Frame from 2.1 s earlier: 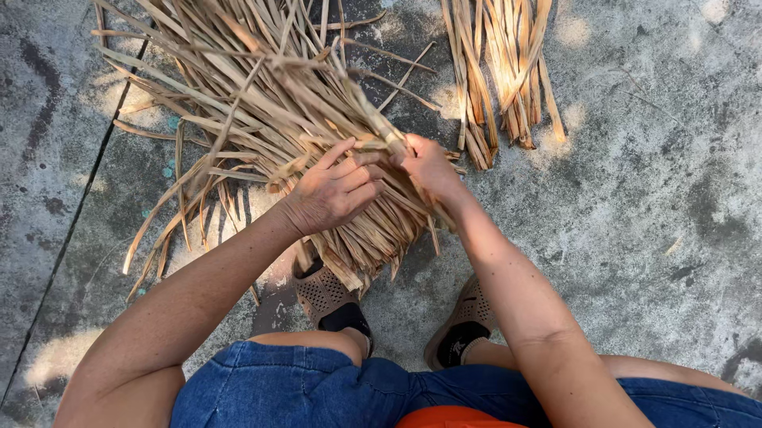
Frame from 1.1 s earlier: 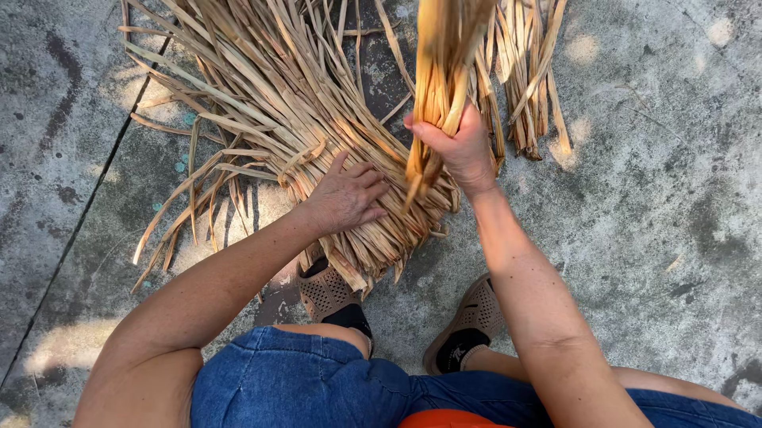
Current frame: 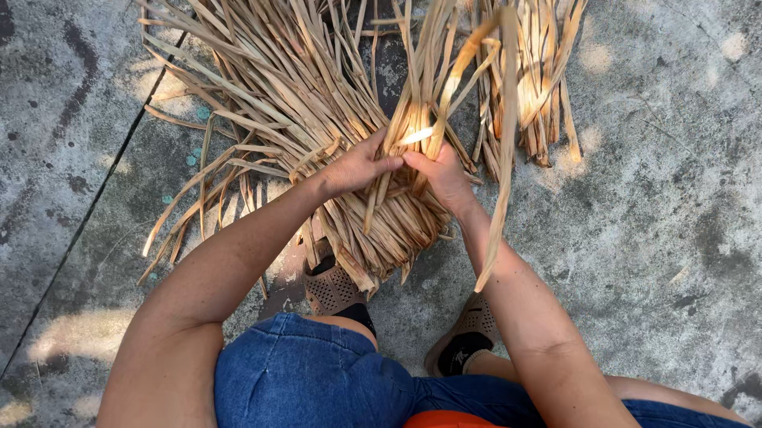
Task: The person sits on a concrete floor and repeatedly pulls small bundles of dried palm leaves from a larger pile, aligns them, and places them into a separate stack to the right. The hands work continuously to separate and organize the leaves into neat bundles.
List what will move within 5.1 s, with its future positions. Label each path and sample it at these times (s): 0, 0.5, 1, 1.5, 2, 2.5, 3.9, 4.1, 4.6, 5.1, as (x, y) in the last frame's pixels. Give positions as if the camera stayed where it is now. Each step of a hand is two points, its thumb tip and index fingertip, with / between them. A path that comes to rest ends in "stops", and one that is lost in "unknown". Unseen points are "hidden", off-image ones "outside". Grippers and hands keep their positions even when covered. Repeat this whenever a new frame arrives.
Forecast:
small bundle of dried leaves: (429, 83) (417, 70) (413, 61) (404, 76) (359, 130) (361, 125) outside (622, 19) (621, 31) (621, 31)
left hand: (404, 160)/(404, 125) (411, 129)/(421, 123) (400, 115)/(405, 96) (419, 122)/(401, 96) outside/(355, 13) outside (340, 1)/outside (388, 156)/(376, 134) (438, 187)/(422, 172) (411, 205)/(393, 198)
right hand: (407, 152)/(404, 136) (413, 111)/(403, 106) (416, 117)/(405, 119) (384, 154)/(384, 151) (381, 233)/(382, 232) (443, 268)/(445, 264) (605, 70)/(611, 71) (580, 85)/(600, 76) (533, 69)/(566, 42) (527, 52)/(545, 24)

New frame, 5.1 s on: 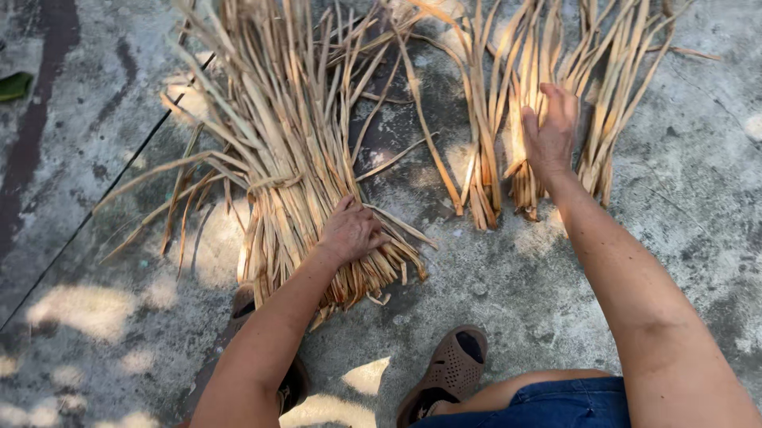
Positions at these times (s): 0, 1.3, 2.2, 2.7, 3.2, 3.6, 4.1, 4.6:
large tied pile of dried leaves: (289, 149) (259, 156) stops
small bundle of dried leaves: hidden (384, 120) (484, 189) (317, 116) (315, 116) (306, 125) (314, 129) (389, 127)
left hand: (388, 239)/(375, 230) (362, 191)/(341, 169) (461, 294)/(463, 306) (374, 182)/(371, 156) (354, 157)/(362, 128) (358, 160)/(364, 141) (373, 173)/(379, 153) (418, 203)/(420, 195)
right hand: (519, 109)/(539, 85) (377, 145)/(373, 151) (534, 14)/(511, 40) (505, 77)/(466, 87) (404, 199)/(396, 198) (410, 200)/(398, 201) (407, 212)/(402, 216) (405, 187)/(409, 174)

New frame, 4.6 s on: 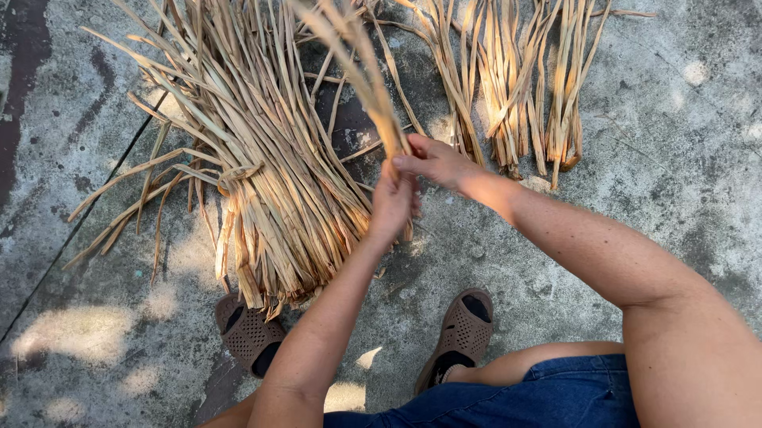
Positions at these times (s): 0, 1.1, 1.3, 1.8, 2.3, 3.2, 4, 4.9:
small bundle of dried leaves: (375, 101) (440, 57) (479, 65) hidden hidden hidden hidden hidden
small bundle of dried leaves: hidden hidden hidden hidden (313, 142) (430, 86) (507, 111) (421, 70)
loose flat stack of dried leaves: (491, 77) (489, 80) (505, 73) (493, 73) stops
left hand: (411, 170)/(411, 166) (340, 157)/(341, 135) (322, 161)/(316, 137) (310, 163)/(281, 152) (318, 158)/(314, 147) (454, 201)/(465, 206) (480, 228)/(482, 220) (397, 159)/(387, 141)
right hand: (399, 153)/(399, 145) (419, 118)/(424, 83) (448, 115)/(453, 80) (346, 168)/(342, 155) (344, 188)/(347, 185) (412, 97)/(408, 94) outside (435, 126)/(435, 98)

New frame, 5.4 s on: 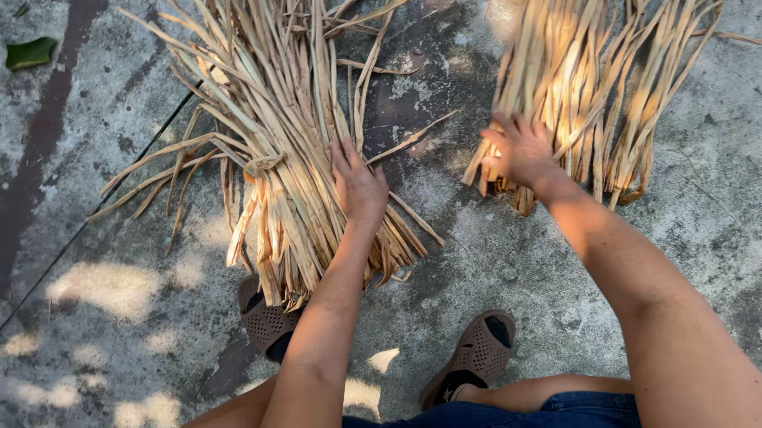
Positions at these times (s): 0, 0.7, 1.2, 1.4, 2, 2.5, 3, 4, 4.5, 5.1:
small bundle of dried leaves: hidden (366, 127) (373, 122) (394, 118) (501, 70) (499, 72) (489, 106) (564, 188) (588, 173) (553, 65)
left hand: (378, 168)/(343, 138) (384, 164)/(362, 150) (385, 141)/(385, 130) (405, 143)/(410, 135) (399, 157)/(401, 150) (458, 185)/(431, 118) (488, 196)/(486, 183) (548, 297)/(534, 281) (517, 291)/(513, 258) (506, 248)/(500, 232)
right hand: (483, 164)/(478, 134) (457, 172)/(452, 150) (421, 167)/(422, 143) (415, 166)/(422, 138) (453, 118)/(460, 97) (438, 135)/(442, 119) (474, 103)/(471, 76) (660, 9)/(634, 36) (744, 32)/(674, 51) (512, 126)/(524, 113)

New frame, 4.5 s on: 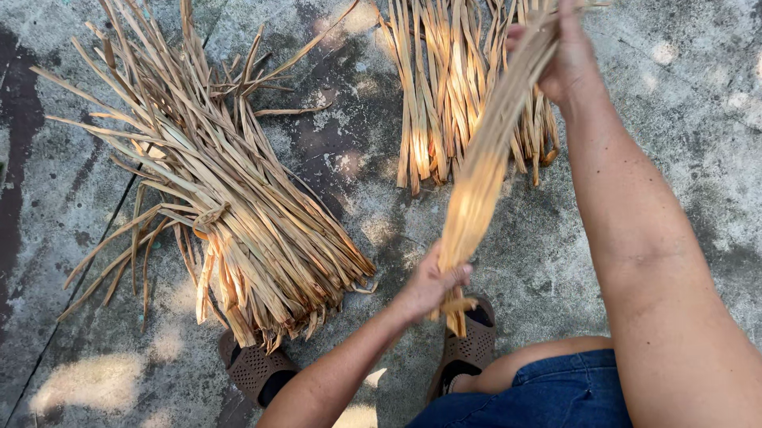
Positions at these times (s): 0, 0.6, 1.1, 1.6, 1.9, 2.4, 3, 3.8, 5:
small bundle of dried leaves: (494, 143) (430, 63) (607, 39) (567, 70) stops
short dried leaf strip: hidden (437, 254) (422, 237) (412, 235) (396, 228) (409, 105) hidden hidden hidden
small bundle of dried leaves: hidden hidden hidden hidden hidden hidden (278, 178) (321, 148) (327, 155)
left hand: (468, 264)/(460, 236) (452, 229)/(446, 218) (435, 229)/(432, 218) (419, 215)/(428, 220) (414, 196)/(422, 197) (219, 171)/(215, 161) (314, 215)/(305, 206) (325, 218)/(313, 202) (325, 119)/(339, 130)
right hand: outside/(525, 26) (413, 121)/(421, 108) (584, 46)/(607, 30) (508, 106)/(502, 71) (430, 185)/(416, 179) (428, 134)/(424, 140) (324, 229)/(334, 226) (358, 201)/(362, 198) (370, 232)/(386, 238)

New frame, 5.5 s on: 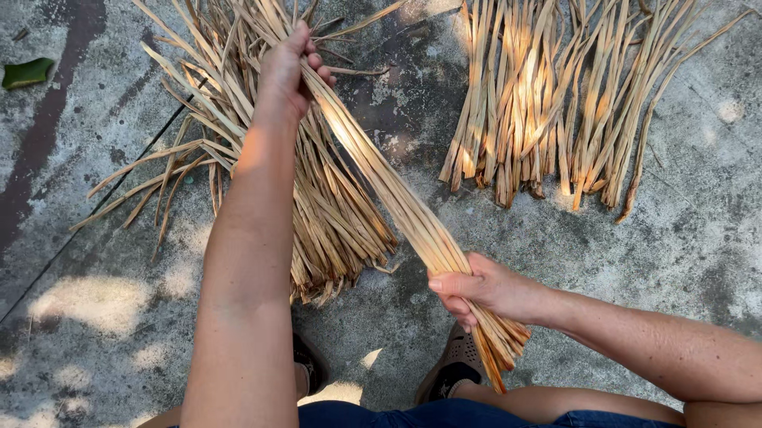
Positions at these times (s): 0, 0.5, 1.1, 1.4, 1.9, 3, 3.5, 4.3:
large tied pile of dried leaves: (272, 143) (272, 143) (272, 143) (272, 143) (253, 134) (137, 133) stops
small bundle of dried leaves: (369, 160) (441, 45) (453, 81) (443, 85) stops
small bundle of dried leaves: hidden hidden hidden hidden (321, 149) (320, 152) (288, 171) (334, 161)
right hand: (430, 285)/(455, 304) (439, 136)/(443, 133) (433, 134)/(457, 96) (373, 181)/(376, 159) (326, 198)/(346, 184) (307, 186)/(314, 182) (279, 224)/(281, 198) (318, 207)/(322, 189)

